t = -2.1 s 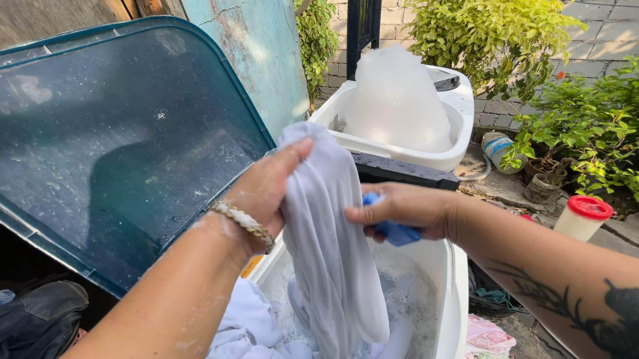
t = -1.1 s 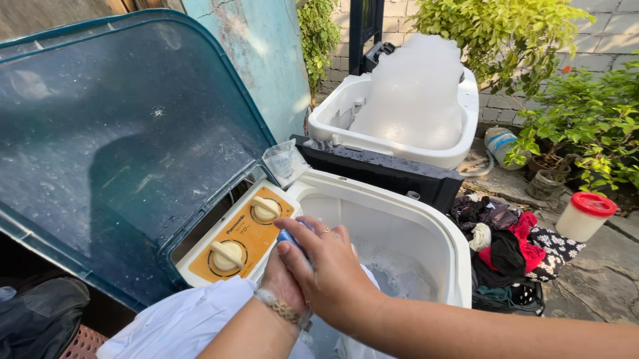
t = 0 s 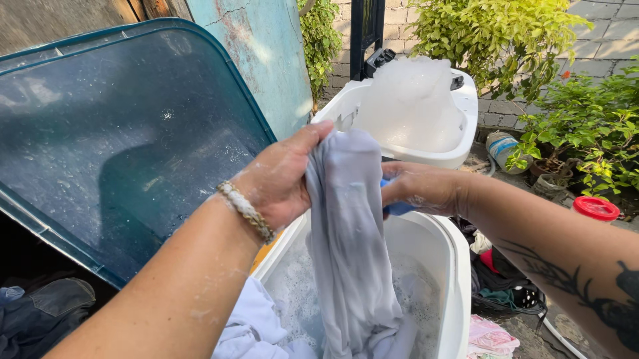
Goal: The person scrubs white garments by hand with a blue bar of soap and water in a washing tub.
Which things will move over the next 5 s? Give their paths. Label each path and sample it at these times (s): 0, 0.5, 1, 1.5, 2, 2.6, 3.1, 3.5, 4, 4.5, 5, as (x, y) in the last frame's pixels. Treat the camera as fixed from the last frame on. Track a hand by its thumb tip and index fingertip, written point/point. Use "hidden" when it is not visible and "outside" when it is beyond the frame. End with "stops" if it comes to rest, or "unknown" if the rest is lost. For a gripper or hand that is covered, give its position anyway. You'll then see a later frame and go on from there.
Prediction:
wet white garment: (349, 249) (334, 242) (354, 268) (346, 316) (353, 303) (344, 243) (330, 238) (348, 265) (382, 303) (362, 288) (327, 319)
blue bar of soap: (395, 201) (437, 177) (398, 205) (325, 216) (338, 212) (381, 235) (419, 206) (392, 173) (350, 213) (331, 229) (314, 245)
left hand: (324, 122)/(351, 138) (270, 140)/(293, 151) (328, 193)/(358, 231) (318, 205)/(341, 210) (315, 222)/(340, 217) (313, 142)/(341, 152) (255, 132)/(281, 143) (353, 185)/(362, 192) (336, 228)/(370, 222) (336, 225)/(370, 228) (310, 240)/(344, 249)
right hand: (376, 210)/(355, 196) (410, 155)/(407, 156) (365, 194)/(361, 189) (330, 211)/(330, 208) (331, 214)/(329, 204) (360, 231)/(344, 214) (393, 187)/(389, 188) (367, 145)/(364, 148) (335, 215)/(337, 211) (358, 218)/(349, 228) (319, 239)/(317, 242)

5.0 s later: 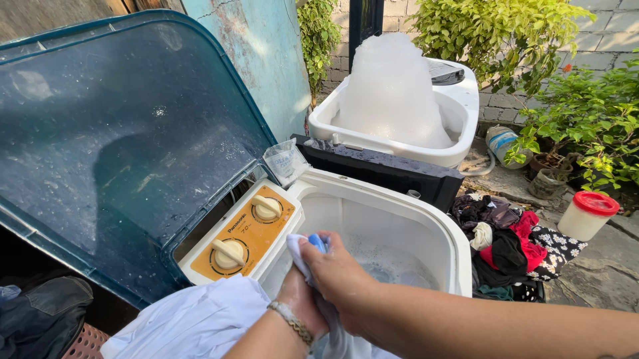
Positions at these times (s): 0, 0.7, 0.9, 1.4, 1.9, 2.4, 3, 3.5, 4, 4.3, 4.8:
wet white garment: (329, 319) (365, 306) (362, 278) (357, 304) (361, 269) (347, 247) (351, 310) (337, 331) (352, 283) (363, 289) (323, 204)
blue bar of soap: (316, 243) (362, 227) (361, 225) (358, 220) (381, 260) (400, 244) (344, 197) (309, 227) (361, 265) (388, 241) (411, 256)
left hand: (314, 238)/(348, 248) (353, 245)/(372, 239) (348, 232)/(365, 204) (343, 226)/(370, 227) (337, 202)/(371, 207) (311, 159)/(350, 164) (317, 184)/(360, 184) (310, 205)/(347, 209) (328, 215)/(372, 224) (344, 227)/(370, 232) (257, 70)/(296, 79)
right hand: (322, 238)/(320, 241) (354, 227)/(354, 227) (366, 221)/(342, 233) (346, 214)/(346, 222) (372, 209)/(356, 217) (391, 205)/(366, 224) (347, 192)/(348, 194) (313, 226)/(318, 211) (351, 230)/(333, 241) (373, 233)/(363, 238) (379, 246)/(378, 249)

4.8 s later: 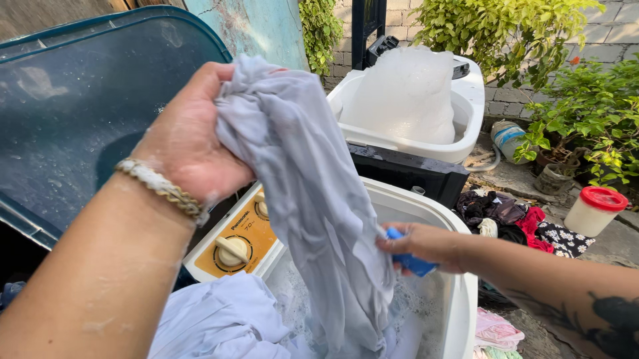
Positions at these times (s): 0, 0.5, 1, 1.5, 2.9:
wet white garment: (318, 204) (328, 236) (301, 211) (127, 227) (132, 352)
blue bar of soap: (409, 254) (431, 150) (363, 79) (285, 336) (231, 333)
left hand: (244, 72)/(285, 80) (260, 134)/(278, 152) (289, 117)/(296, 112) outside (101, 331)/(128, 320)
right hand: (377, 245)/(376, 247) (401, 98)/(378, 113) outside/(291, 19) (231, 318)/(244, 311) (177, 332)/(194, 296)

